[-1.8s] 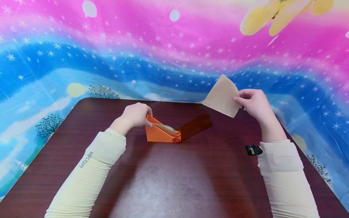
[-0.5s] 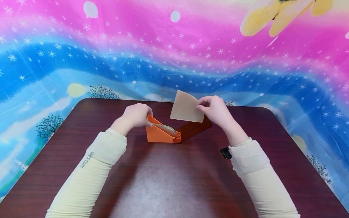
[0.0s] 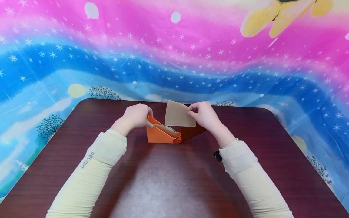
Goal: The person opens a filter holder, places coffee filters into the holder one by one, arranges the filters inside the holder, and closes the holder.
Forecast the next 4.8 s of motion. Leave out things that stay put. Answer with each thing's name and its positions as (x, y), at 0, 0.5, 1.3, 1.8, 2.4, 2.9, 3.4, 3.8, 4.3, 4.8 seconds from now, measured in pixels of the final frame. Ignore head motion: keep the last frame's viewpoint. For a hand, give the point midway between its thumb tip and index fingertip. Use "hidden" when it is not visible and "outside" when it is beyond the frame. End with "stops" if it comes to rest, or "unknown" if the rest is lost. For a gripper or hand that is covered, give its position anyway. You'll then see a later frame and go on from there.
brown paper coffee filter: (179, 114) (174, 120) (165, 123) (164, 123) (162, 125) (162, 125) hidden hidden hidden hidden
right hand: (189, 113) (183, 119) (174, 124) (173, 125) (171, 127) (172, 124) (194, 112) (202, 124) (197, 122) (189, 120)

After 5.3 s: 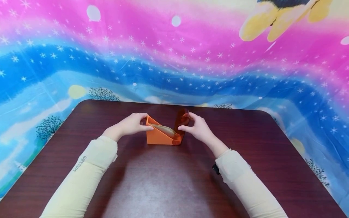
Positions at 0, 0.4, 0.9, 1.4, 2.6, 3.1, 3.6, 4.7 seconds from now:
left hand: (153, 127) (153, 127) (153, 127) (153, 127) (155, 128) (158, 128) (160, 128) (161, 129)
right hand: (182, 123) (180, 123) (176, 124) (173, 126) (170, 128) stops

